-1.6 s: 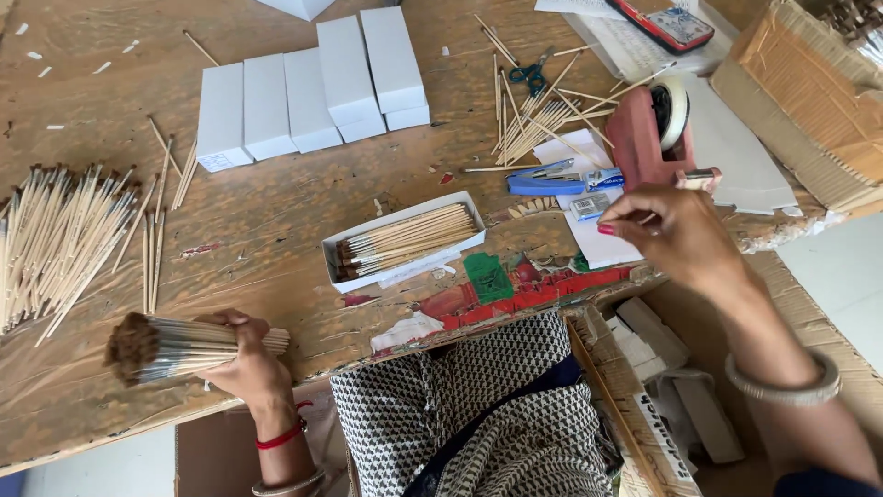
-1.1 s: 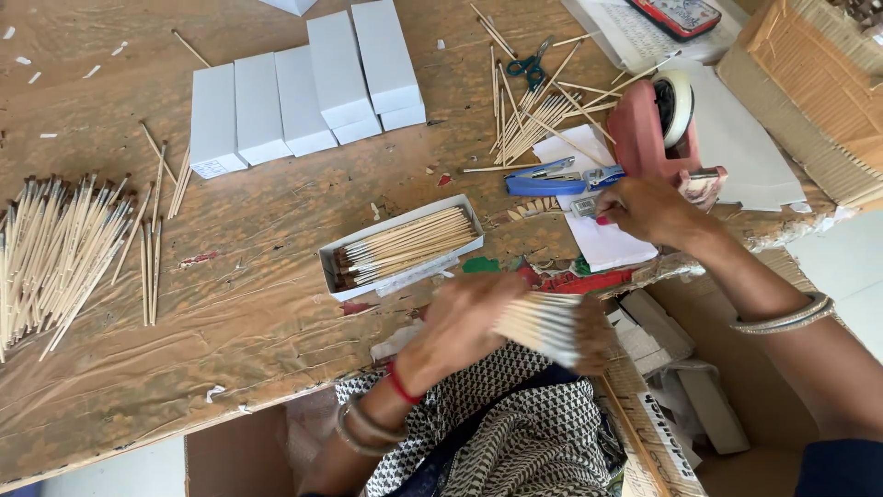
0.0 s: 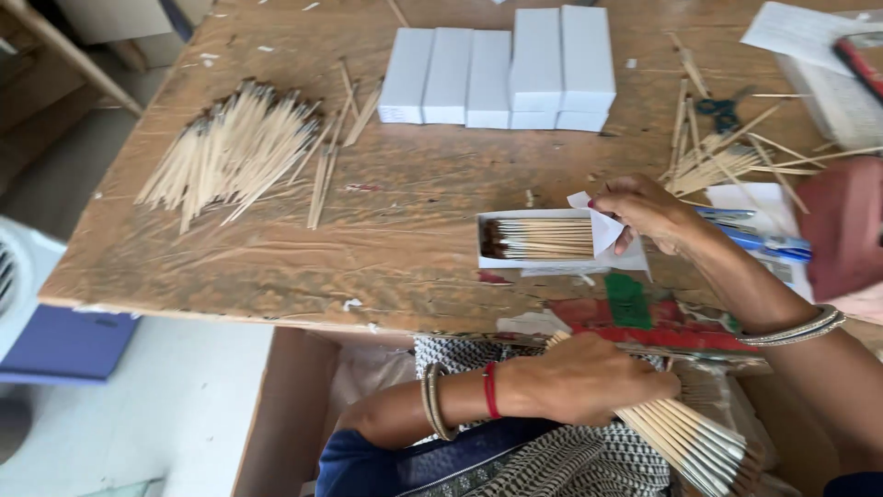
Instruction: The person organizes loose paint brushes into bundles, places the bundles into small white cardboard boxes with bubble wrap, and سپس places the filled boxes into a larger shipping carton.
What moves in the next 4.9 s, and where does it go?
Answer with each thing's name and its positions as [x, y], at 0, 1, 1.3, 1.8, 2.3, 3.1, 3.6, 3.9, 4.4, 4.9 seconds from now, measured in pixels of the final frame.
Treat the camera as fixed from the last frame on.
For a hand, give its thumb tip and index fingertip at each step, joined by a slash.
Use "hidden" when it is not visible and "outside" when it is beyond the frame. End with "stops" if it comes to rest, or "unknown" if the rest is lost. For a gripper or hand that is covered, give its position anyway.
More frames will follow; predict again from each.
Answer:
bundle of paint brushes: [662, 421] [553, 206] [563, 228] [572, 232] [588, 227] [588, 227] [588, 227] hidden hidden hidden
white paper sheet: [607, 232] [549, 257] [573, 260] hidden hidden hidden hidden hidden hidden hidden
white paper sheet: [766, 235] [766, 235] [766, 235] [766, 235] [766, 235] [800, 288] [690, 371] [577, 243] [568, 232] [556, 229]
left hand: [616, 390]/[661, 380] [552, 238]/[548, 203] [565, 263]/[548, 215] [567, 253]/[552, 210] [635, 242]/[639, 209] [757, 302]/[790, 284] [682, 380]/[687, 360] [509, 231]/[511, 234] [530, 234]/[537, 224] [569, 251]/[548, 209]
right hand: [597, 203]/[598, 214] [569, 228]/[565, 232] [618, 230]/[594, 222] [558, 292]/[580, 214] [742, 496]/[729, 474] [817, 266]/[814, 275] [705, 421]/[720, 347] [644, 223]/[646, 234] [614, 211]/[623, 212] [560, 267]/[557, 217]

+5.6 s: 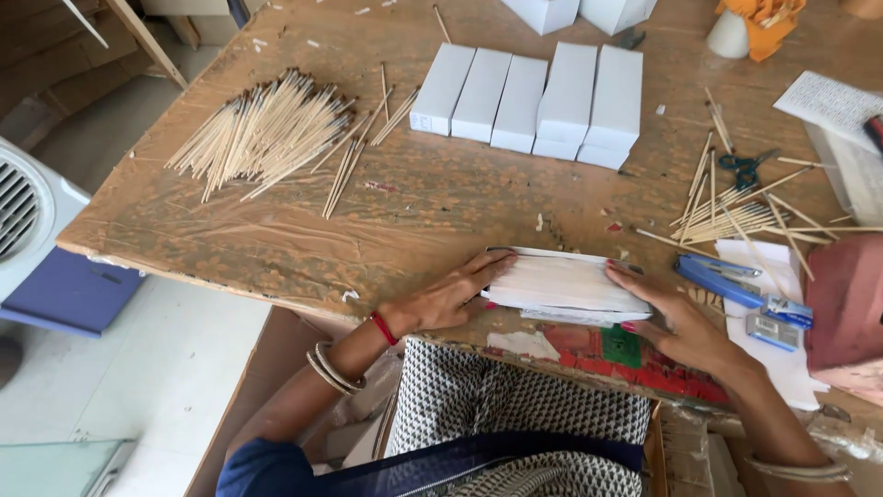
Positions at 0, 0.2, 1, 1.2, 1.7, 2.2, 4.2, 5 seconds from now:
white cardboard box tray: [566, 287] [592, 306] [575, 285] [576, 286] [575, 291] [575, 291] [520, 239] [535, 254]
white paper sheet: [566, 282] [592, 301] [571, 280] [569, 281] [570, 288] hidden hidden hidden
small bubble wrap piece: [566, 316] [591, 358] [607, 348] [638, 290] [578, 264] [588, 282] [531, 231] [546, 248]
left hand: [485, 306]/[516, 256] [484, 323]/[525, 265] [506, 308]/[526, 277] [505, 300]/[524, 279] [542, 256]/[513, 259] [545, 264]/[548, 263] [524, 251]/[532, 206] [527, 281]/[548, 231]
right hand: [631, 329]/[607, 269] [672, 364]/[642, 285] [606, 325]/[609, 291] [599, 286]/[618, 276] [596, 268]/[602, 248] [622, 266]/[609, 255] outside [692, 477]/[689, 467]

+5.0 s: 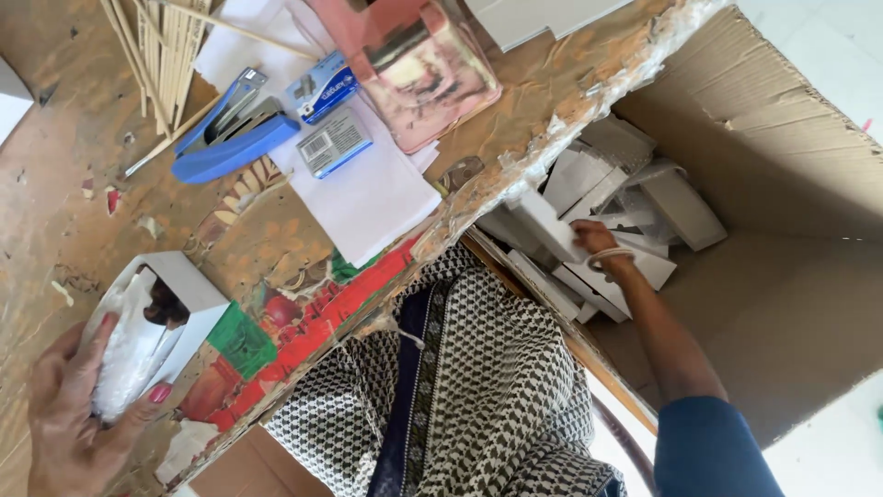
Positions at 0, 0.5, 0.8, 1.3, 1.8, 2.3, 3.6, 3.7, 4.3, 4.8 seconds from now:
white cardboard box tray: [152, 338] [220, 348] [257, 415] [260, 398] [263, 383] hidden [222, 346] [212, 357] [235, 346] [228, 354]
small bubble wrap piece: [127, 345] [198, 361] hidden hidden hidden hidden hidden hidden hidden hidden
white cardboard box lid: [545, 225] [507, 472] [266, 343] [202, 389] [216, 368] [214, 377] [186, 368] [176, 382] [205, 364] [192, 376]
left hand: [157, 390]/[102, 332] [214, 410]/[181, 341] [216, 453]/[204, 401] [188, 450]/[139, 408] [207, 434]/[119, 438] [150, 493]/[128, 488] [122, 474]/[111, 449] [124, 463]/[116, 446] [156, 439]/[145, 429] [144, 455]/[126, 445]
right hand: [570, 241]/[563, 234] [551, 374]/[546, 378] [229, 294]/[251, 299] [245, 432]/[154, 359] [247, 403]/[165, 348] [180, 472]/[69, 448] [184, 444]/[100, 396] outside [529, 19]/[524, 22] [541, 82]/[545, 69]

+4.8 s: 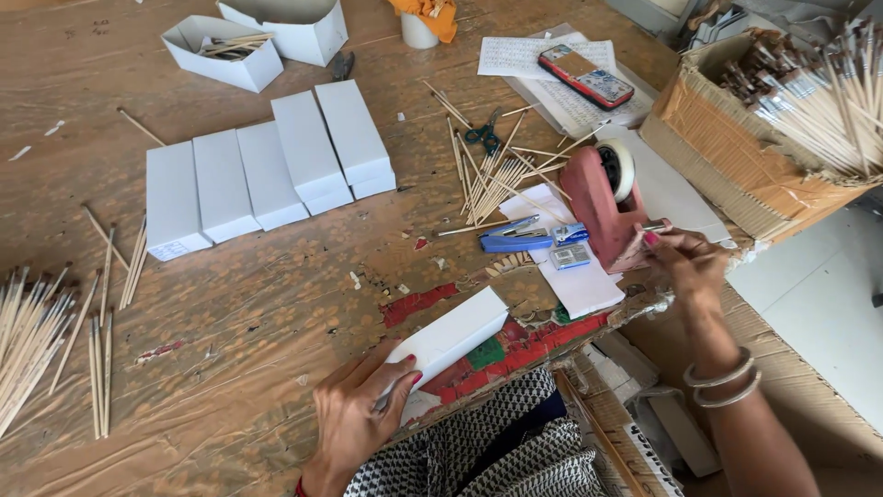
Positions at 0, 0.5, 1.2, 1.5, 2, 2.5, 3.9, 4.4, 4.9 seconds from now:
white cardboard box tray: [444, 342] [443, 345] [428, 347] [340, 350] [348, 344] [345, 348] [409, 311] [456, 346] [437, 353]
white cardboard box lid: [444, 338] [441, 341] [427, 343] [340, 348] [348, 342] [345, 346] [408, 309] [456, 345] [436, 352]
left hand: [415, 377]/[408, 365] [407, 377]/[405, 349] [371, 415]/[365, 350] [342, 370]/[324, 340] [342, 348]/[331, 333] [342, 349]/[330, 327] [377, 382]/[342, 321] [417, 380]/[422, 365] [403, 390]/[399, 377]
right hand: [657, 239]/[659, 235] [483, 337]/[444, 369] [506, 334]/[500, 296] [483, 349]/[475, 319] [648, 199]/[636, 203] [658, 237]/[658, 235] [593, 312]/[568, 293] unknown

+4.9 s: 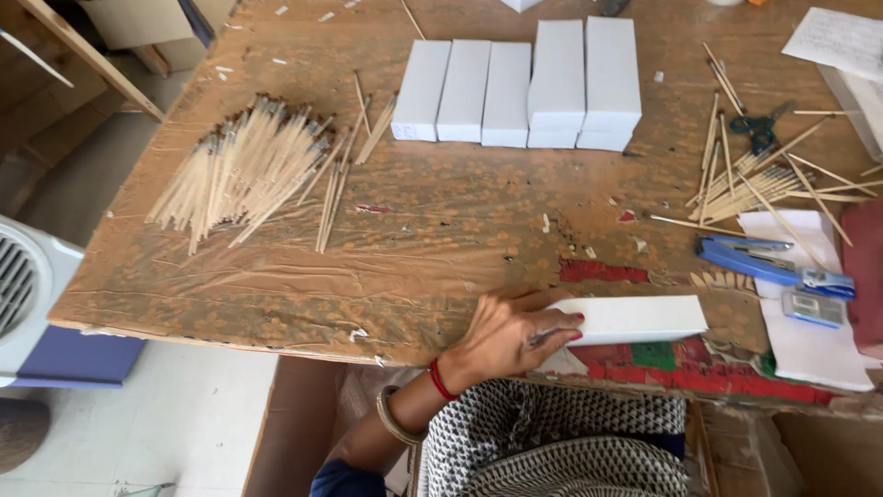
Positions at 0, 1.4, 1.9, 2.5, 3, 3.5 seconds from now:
white cardboard box tray: [624, 320] [561, 266] [572, 271] [557, 264] [583, 320] [589, 293]
white cardboard box lid: [624, 319] [561, 263] [573, 269] [559, 261] [583, 318] [589, 292]
left hand: [572, 335]/[574, 322] [554, 288]/[561, 245] [570, 278]/[570, 256] [558, 268]/[555, 244] [573, 355]/[563, 338] [560, 332]/[585, 323]
right hand: outside/[857, 380] [642, 362]/[637, 333] outside outside [694, 345]/[597, 374] [676, 357]/[601, 337]

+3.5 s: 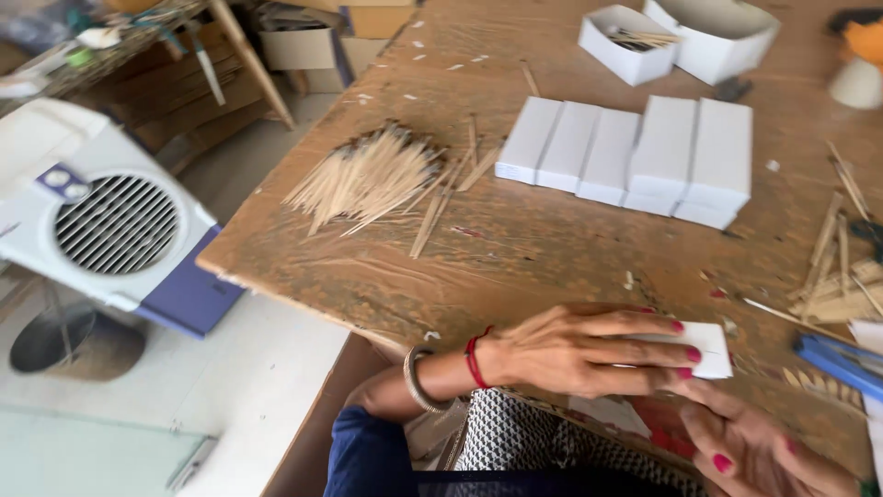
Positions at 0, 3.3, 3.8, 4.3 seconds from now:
empty white cardboard box: hidden [447, 375] [421, 430] [382, 392]
bubble wrap sheet: hidden [418, 357] [408, 369] [339, 398]
left hand: [639, 382]/[667, 379] [443, 398]/[445, 394] [387, 405]/[387, 392] [370, 404]/[379, 392]

